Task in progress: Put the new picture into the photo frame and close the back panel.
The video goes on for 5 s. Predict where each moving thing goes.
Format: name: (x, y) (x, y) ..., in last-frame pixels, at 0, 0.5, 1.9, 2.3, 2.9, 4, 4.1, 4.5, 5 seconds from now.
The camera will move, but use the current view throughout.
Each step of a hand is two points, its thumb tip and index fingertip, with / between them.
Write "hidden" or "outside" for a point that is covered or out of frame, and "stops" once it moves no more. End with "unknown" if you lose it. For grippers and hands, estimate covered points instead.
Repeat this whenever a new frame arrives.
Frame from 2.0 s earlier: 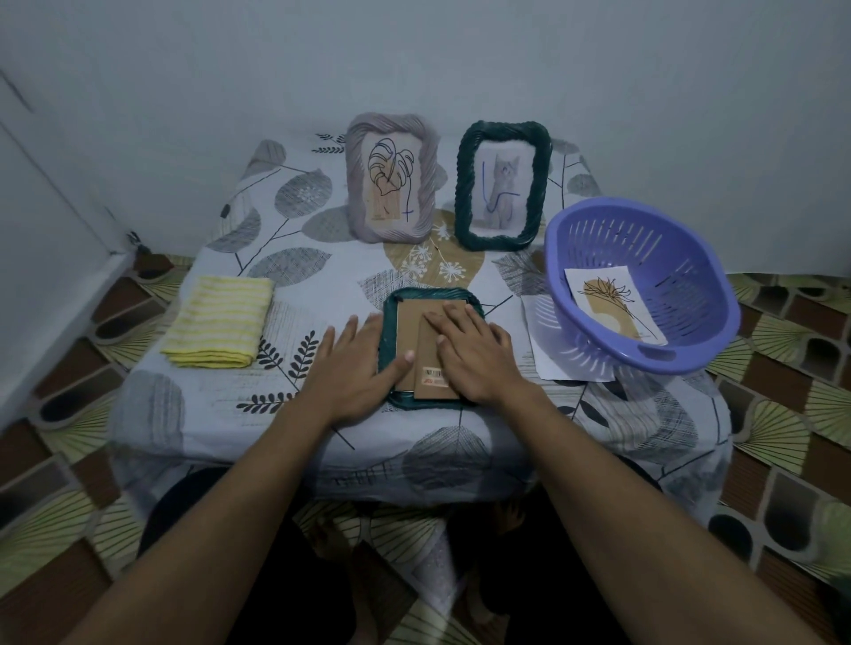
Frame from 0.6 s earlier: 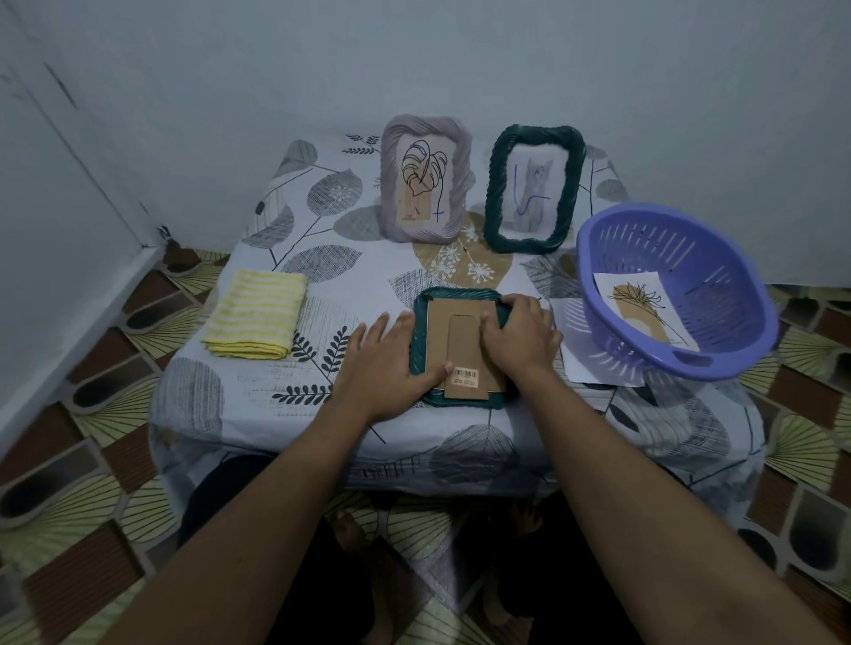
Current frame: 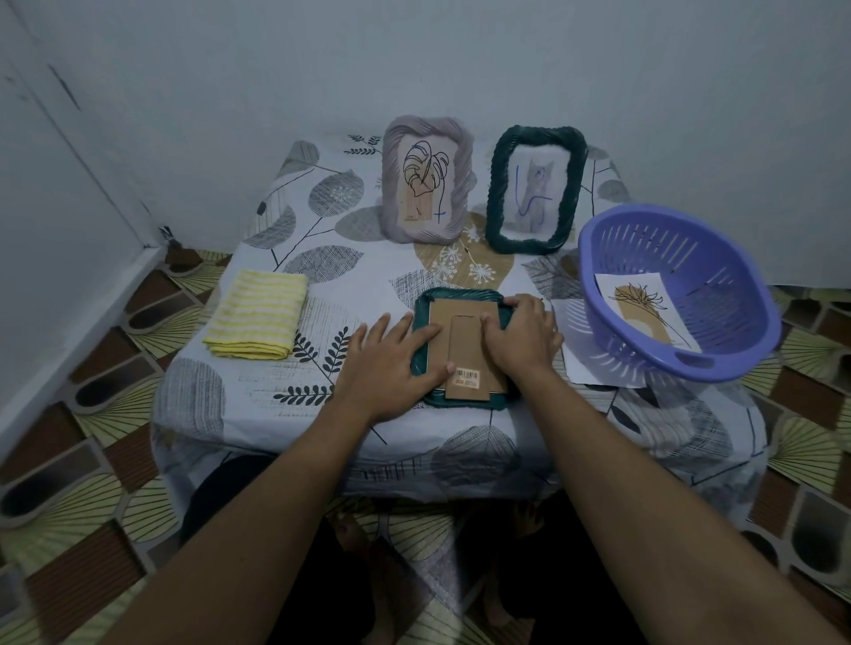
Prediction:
left hand: (449, 363)/(435, 319) (451, 364)/(436, 322) (437, 390)/(441, 382) (436, 390)/(438, 387) (424, 339)/(422, 318) (448, 346)/(411, 315) stops
right hand: (489, 310)/(507, 299) (486, 310)/(500, 301) (471, 339)/(480, 314) (471, 339)/(480, 313) (470, 339)/(478, 315) (498, 383)/(515, 373) (499, 382)/(516, 376) (504, 383)/(517, 385) (502, 383)/(504, 382)

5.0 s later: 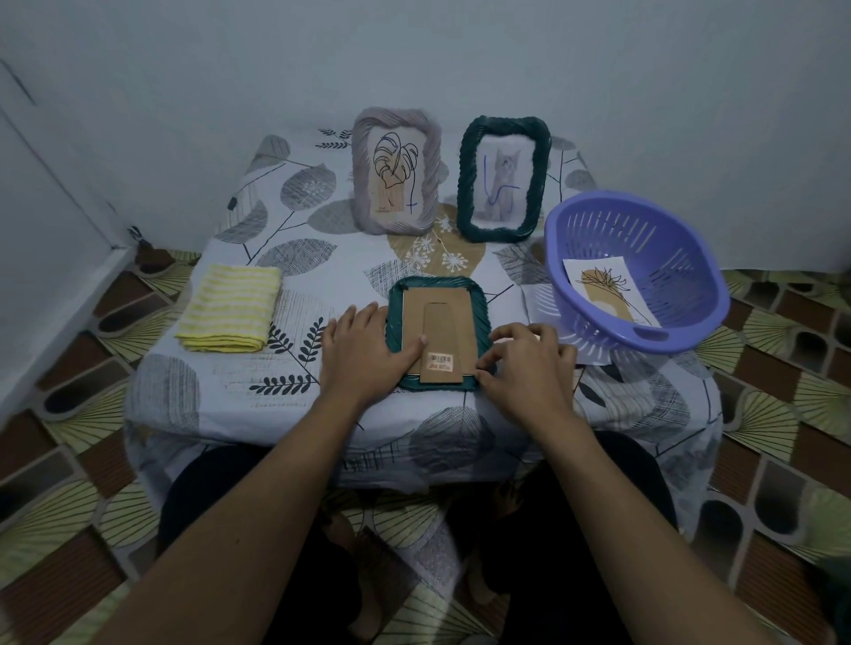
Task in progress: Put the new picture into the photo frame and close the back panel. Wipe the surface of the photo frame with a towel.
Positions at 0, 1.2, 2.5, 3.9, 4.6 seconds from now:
dark green photo frame with flower sketch: (439, 332) (417, 319) (412, 329) (400, 328) (400, 328)
yellow striped towel: (230, 307) (230, 307) (230, 307) (231, 304) (310, 337)
left hand: (422, 332)/(388, 306) (379, 309)/(376, 308) (372, 327)/(362, 310) (202, 299)/(206, 304) (278, 313)/(271, 306)
right hand: (474, 365)/(477, 364) (427, 329)/(428, 308) (458, 319)/(462, 313) (229, 337)/(236, 328) (329, 272)/(328, 278)

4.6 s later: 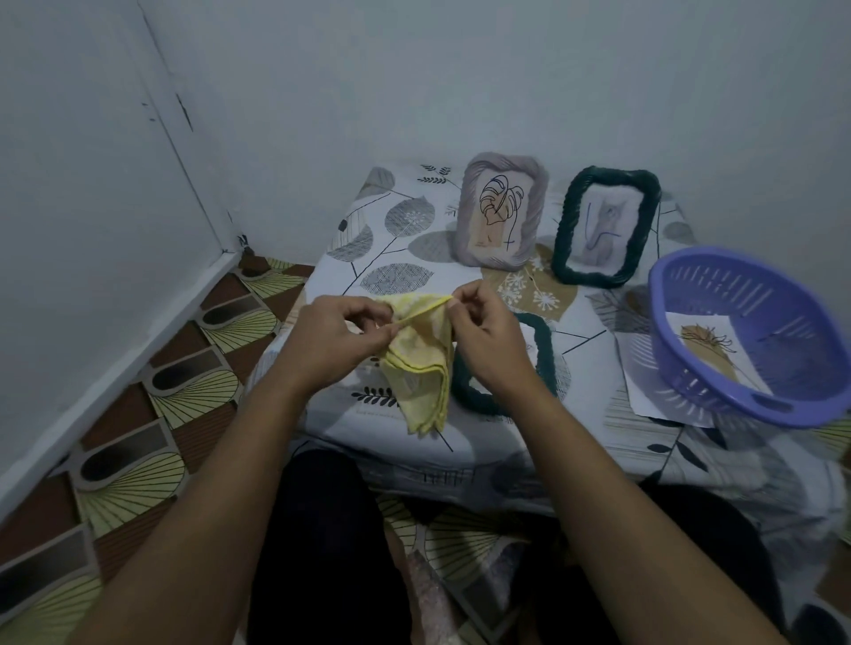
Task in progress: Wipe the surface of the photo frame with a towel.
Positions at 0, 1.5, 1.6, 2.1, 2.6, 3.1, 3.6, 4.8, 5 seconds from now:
dark green photo frame with flower sketch: (524, 356) (524, 356) (510, 362) (516, 363) (517, 344) (522, 334) (546, 320) (533, 342) (596, 306)
yellow striped towel: (419, 356) (375, 376) (381, 378) (408, 361) (398, 366) (423, 345) (452, 336) (413, 357) (471, 338)
left hand: (397, 331)/(392, 324) (438, 320)/(425, 295) (443, 339)/(438, 325) (494, 345)/(482, 328) (473, 319)/(449, 300) (512, 344)/(491, 298) (517, 367)/(516, 319) (508, 302)/(466, 254) (546, 390)/(563, 330)
right hand: (448, 300)/(447, 305) (527, 345)/(521, 335) (541, 354)/(549, 344) (533, 363)/(551, 351) (538, 325)/(529, 320) (543, 308)/(513, 299) (581, 293)/(547, 283) (557, 299)/(536, 290) (588, 300)/(554, 291)

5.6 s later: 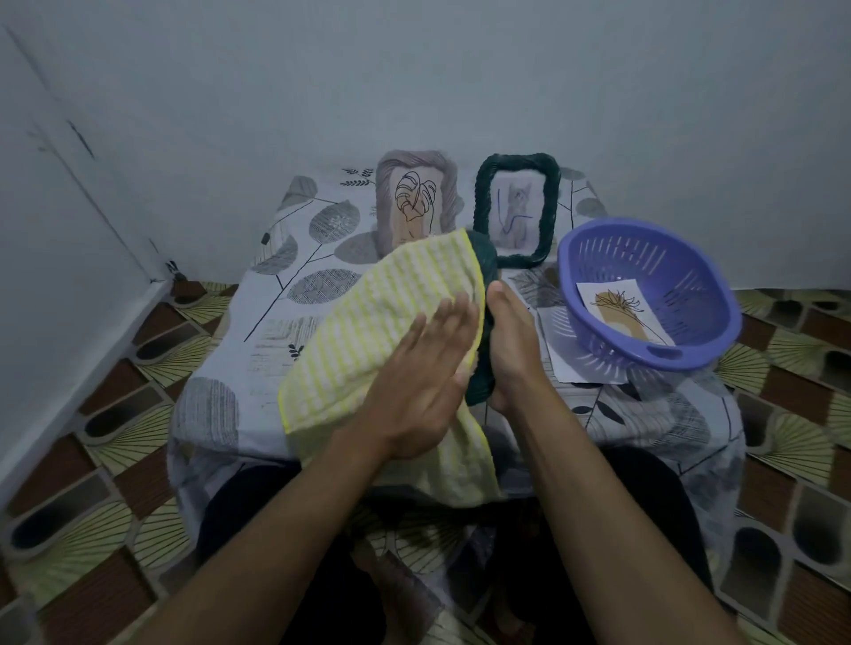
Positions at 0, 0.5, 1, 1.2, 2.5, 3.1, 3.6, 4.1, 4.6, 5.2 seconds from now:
dark green photo frame with flower sketch: (483, 286) (466, 265) (464, 269) (469, 305) (437, 326) (421, 340) (417, 294) (445, 277) stops
yellow striped towel: (386, 359) (399, 378) (397, 390) (398, 364) (417, 426) (381, 405) (403, 402) (403, 399) (381, 379) (385, 378)
left hand: (461, 366)/(469, 307) (454, 316)/(445, 258) (445, 302)/(433, 244) (442, 352)/(450, 300) (373, 312)/(391, 358) (339, 276)/(365, 317) (445, 368)/(432, 306) (455, 370)/(451, 303) (439, 313)/(418, 254) (418, 300)/(394, 245)
right hand: (490, 288)/(459, 285) (476, 276)/(448, 275) (475, 281)/(454, 277) (504, 274)/(477, 267) (482, 298)/(470, 282) (459, 304)/(446, 286) (461, 288)/(442, 277) (465, 287)/(445, 277) (451, 289)/(432, 284) (449, 289)/(429, 282)

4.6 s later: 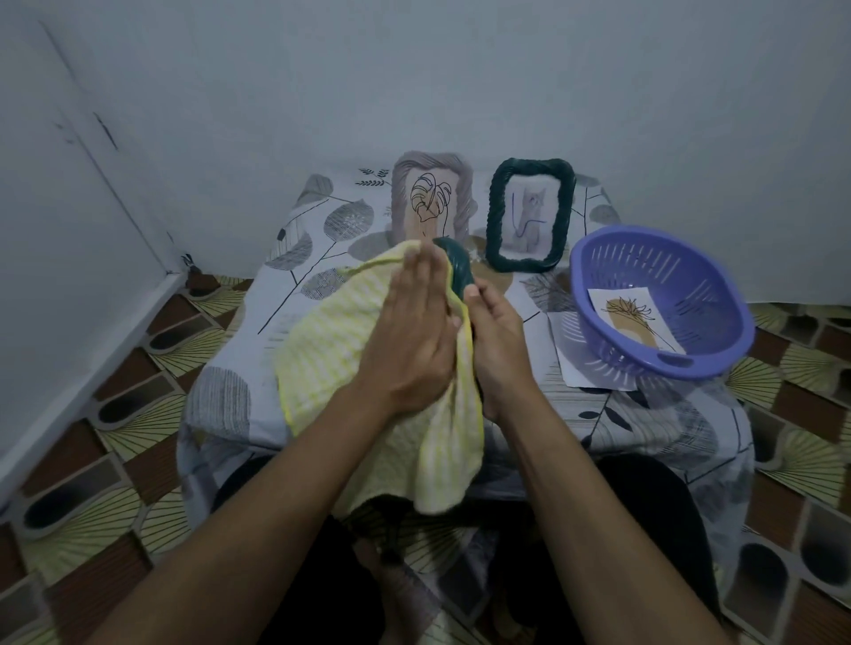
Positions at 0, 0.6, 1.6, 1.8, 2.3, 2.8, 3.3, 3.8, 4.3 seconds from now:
dark green photo frame with flower sketch: (459, 273) (456, 278) (456, 307) (456, 310) (449, 327) (441, 326) (446, 336) (460, 327) (460, 298)
yellow striped towel: (392, 375) (396, 374) (435, 383) (431, 386) (415, 390) (383, 391) (378, 389) (396, 378) (391, 386)
left hand: (451, 312)/(433, 253) (432, 299)/(409, 244) (377, 291)/(383, 329) (379, 290)/(378, 329) (380, 293)/(346, 271) (382, 295)/(338, 248) (417, 306)/(384, 250) (443, 343)/(428, 281) (446, 306)/(436, 272)
right hand: (464, 289)/(446, 284) (463, 289)/(443, 281) (534, 288)/(487, 293) (541, 286)/(507, 282) (498, 283)/(474, 315) (496, 275)/(487, 318) (499, 274)/(478, 315) (514, 266)/(507, 309) (473, 276)/(453, 314)

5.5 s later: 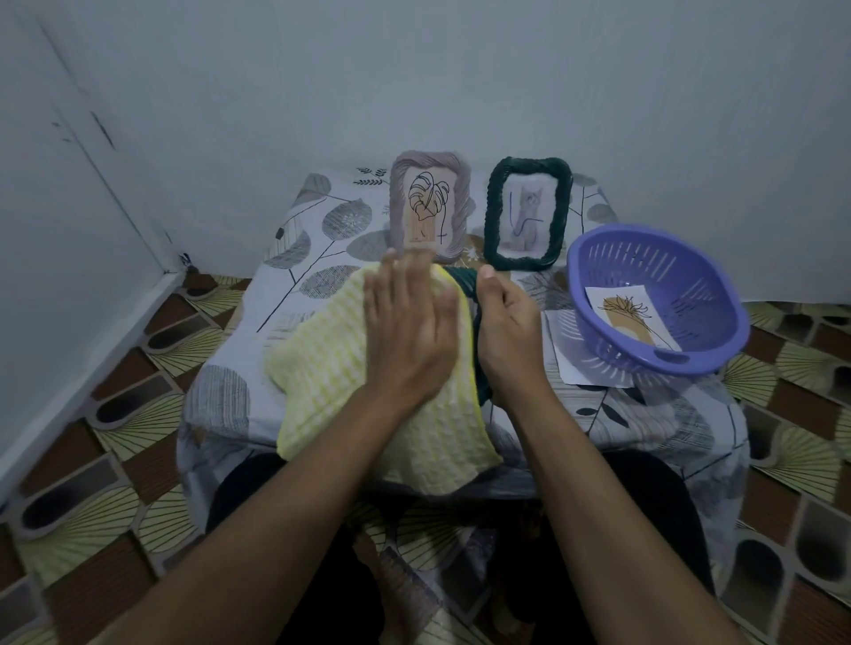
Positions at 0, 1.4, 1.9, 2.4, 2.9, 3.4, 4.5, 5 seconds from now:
dark green photo frame with flower sketch: (468, 293) (452, 304) (467, 279) (463, 277) (441, 283) (469, 306) (466, 273) (467, 270)
yellow striped towel: (383, 376) (384, 396) (421, 388) (415, 405) (404, 390) (419, 404) (410, 377) (413, 376)
left hand: (442, 283)/(431, 254) (402, 275)/(382, 238) (475, 339)/(465, 280) (466, 346)/(466, 286) (422, 279)/(372, 241) (465, 372)/(442, 304) (439, 256)/(392, 214) (445, 296)/(434, 226)
right hand: (485, 264)/(487, 311) (515, 266)/(456, 261) (515, 273)/(469, 264) (503, 271)/(458, 267) (473, 287)/(434, 282) (520, 286)/(476, 277) (476, 284)/(438, 281) (476, 286)/(436, 280)

